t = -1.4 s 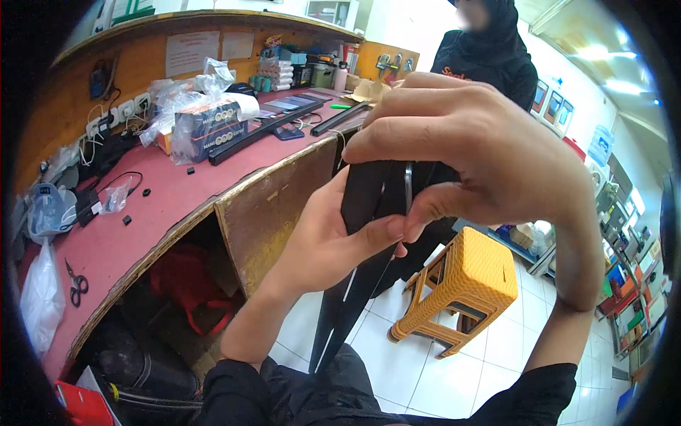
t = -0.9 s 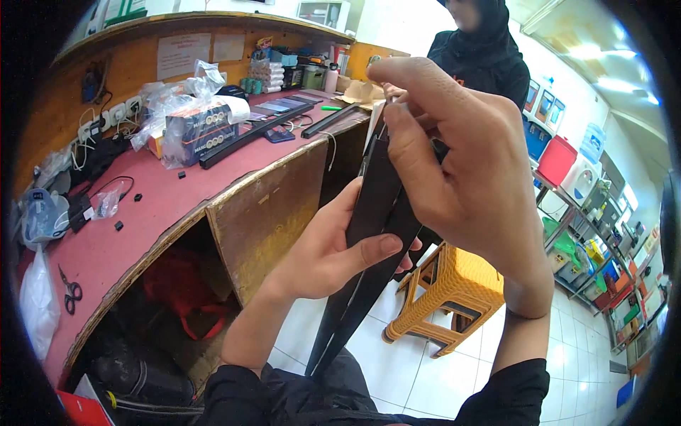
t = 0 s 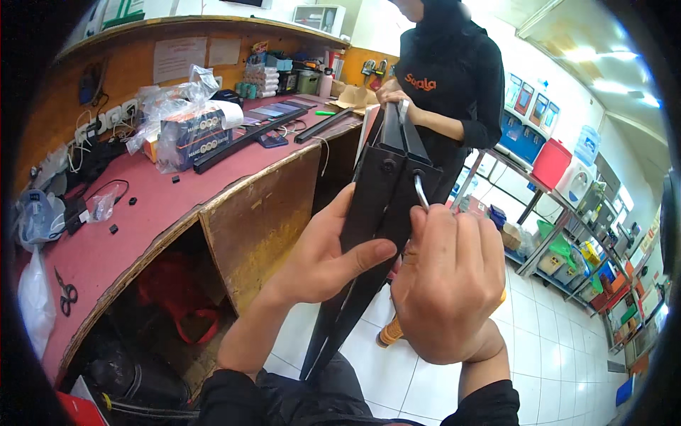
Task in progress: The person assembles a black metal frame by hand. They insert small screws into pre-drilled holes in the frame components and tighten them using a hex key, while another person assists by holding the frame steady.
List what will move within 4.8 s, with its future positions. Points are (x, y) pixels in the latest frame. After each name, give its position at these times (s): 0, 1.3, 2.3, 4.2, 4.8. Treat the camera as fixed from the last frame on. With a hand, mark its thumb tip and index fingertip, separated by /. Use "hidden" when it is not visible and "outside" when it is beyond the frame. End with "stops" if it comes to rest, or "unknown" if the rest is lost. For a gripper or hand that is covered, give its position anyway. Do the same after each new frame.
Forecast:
black metal folding frame: (370, 224) (286, 324) (156, 243) (305, 206) (322, 196)
left hand: (394, 248)/(391, 189) (293, 336)/(290, 316) (304, 364)/(300, 352) (314, 332)/(310, 334) (326, 340)/(320, 334)
right hand: (418, 227)/(433, 219) (367, 369)/(376, 361) (313, 375)/(302, 364) (351, 357)/(354, 354) (404, 359)/(409, 356)

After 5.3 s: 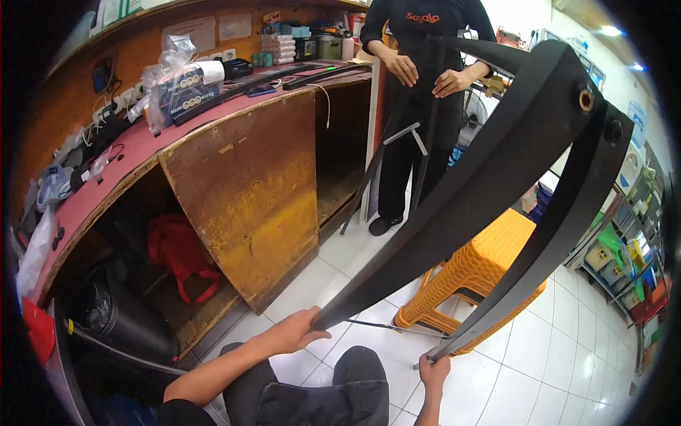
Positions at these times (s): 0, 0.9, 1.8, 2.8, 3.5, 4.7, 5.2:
black metal folding frame: (484, 181) (383, 153) (455, 202) (387, 163) (417, 179) (464, 213) (467, 208)
yellow plastic stool stack: (473, 277) (490, 269) stops
left hand: (330, 337)/(315, 323) (319, 329)/(317, 323) (318, 323)/(313, 314) (325, 328)/(315, 323) (331, 326)/(320, 325) (351, 330)/(340, 331) (351, 331)/(341, 331)
right hand: (424, 356)/(429, 356) (473, 319)/(490, 312) (422, 312)/(423, 302) (409, 377)/(415, 375) (418, 376)/(423, 375) (436, 376)/(441, 371) (436, 376)/(441, 372)

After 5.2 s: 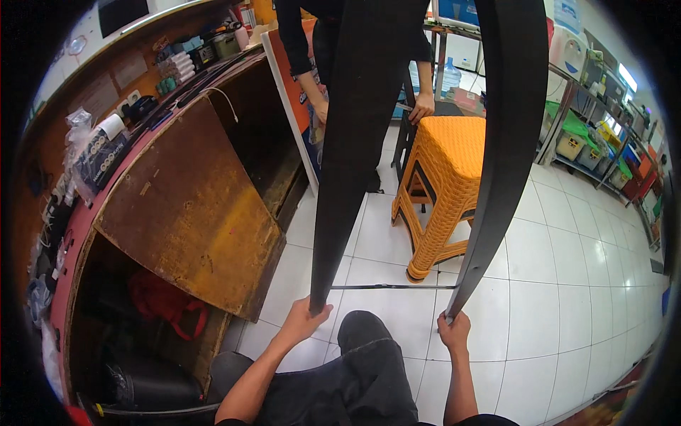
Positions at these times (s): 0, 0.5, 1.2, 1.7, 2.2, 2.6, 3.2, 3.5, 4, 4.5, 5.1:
black metal folding frame: (353, 138) (350, 138) (392, 133) (392, 133) (392, 133) (392, 133) (392, 133) (392, 133) (392, 133) (495, 148) (359, 134)
straight black metal bar: (144, 122) (144, 122) (144, 122) (144, 122) (142, 122) (128, 146) (121, 157) (206, 224) (209, 232) (300, 236) (295, 238)
left hand: (331, 306)/(322, 309) (331, 305)/(323, 307) (298, 312)/(289, 294) (116, 167)/(108, 160) (110, 163)/(103, 165) (106, 185)/(100, 195) (121, 254)/(139, 265) (302, 369)/(306, 356) (244, 309)/(249, 287) (323, 283)/(321, 271) (334, 259)/(329, 259)
right hand: (441, 318)/(445, 312) (441, 314)/(444, 310) (436, 329)/(450, 323) (334, 346)/(336, 342) (401, 355)/(404, 354) (380, 340)/(383, 337) (311, 345)/(313, 344) (276, 337)/(275, 337) (281, 349)/(284, 339) (485, 287)/(486, 269) (442, 274)/(434, 277)

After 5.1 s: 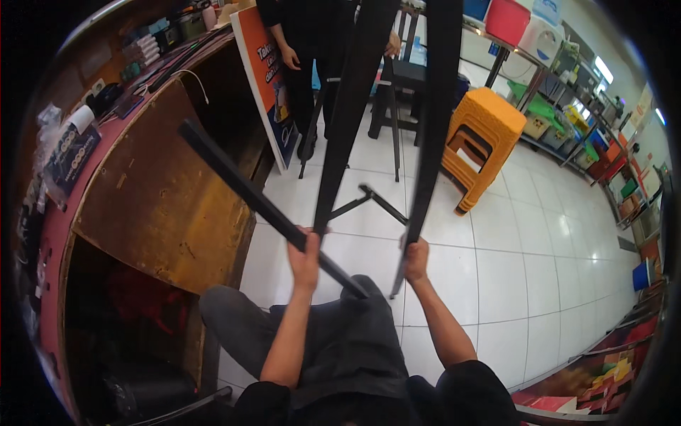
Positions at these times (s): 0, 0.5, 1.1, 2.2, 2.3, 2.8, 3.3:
black metal folding frame: (346, 117) (342, 132) (322, 102) (131, 60) (99, 82) (176, 55) (279, 86)
straight black metal bar: (275, 216) (288, 202) (279, 199) (224, 257) (244, 269) (246, 253) (262, 216)
left hand: (315, 234)/(310, 234) (326, 218)/(319, 221) (313, 215)/(307, 202) (283, 257)/(278, 248) (268, 270)/(275, 263) (305, 243)/(292, 231) (332, 236)/(318, 222)
right hand: (417, 243)/(408, 246) (392, 221)/(384, 226) (345, 216)/(346, 222) (333, 108)/(330, 109) (329, 75)/(326, 74) (353, 230)/(352, 235) (387, 258)/(386, 259)

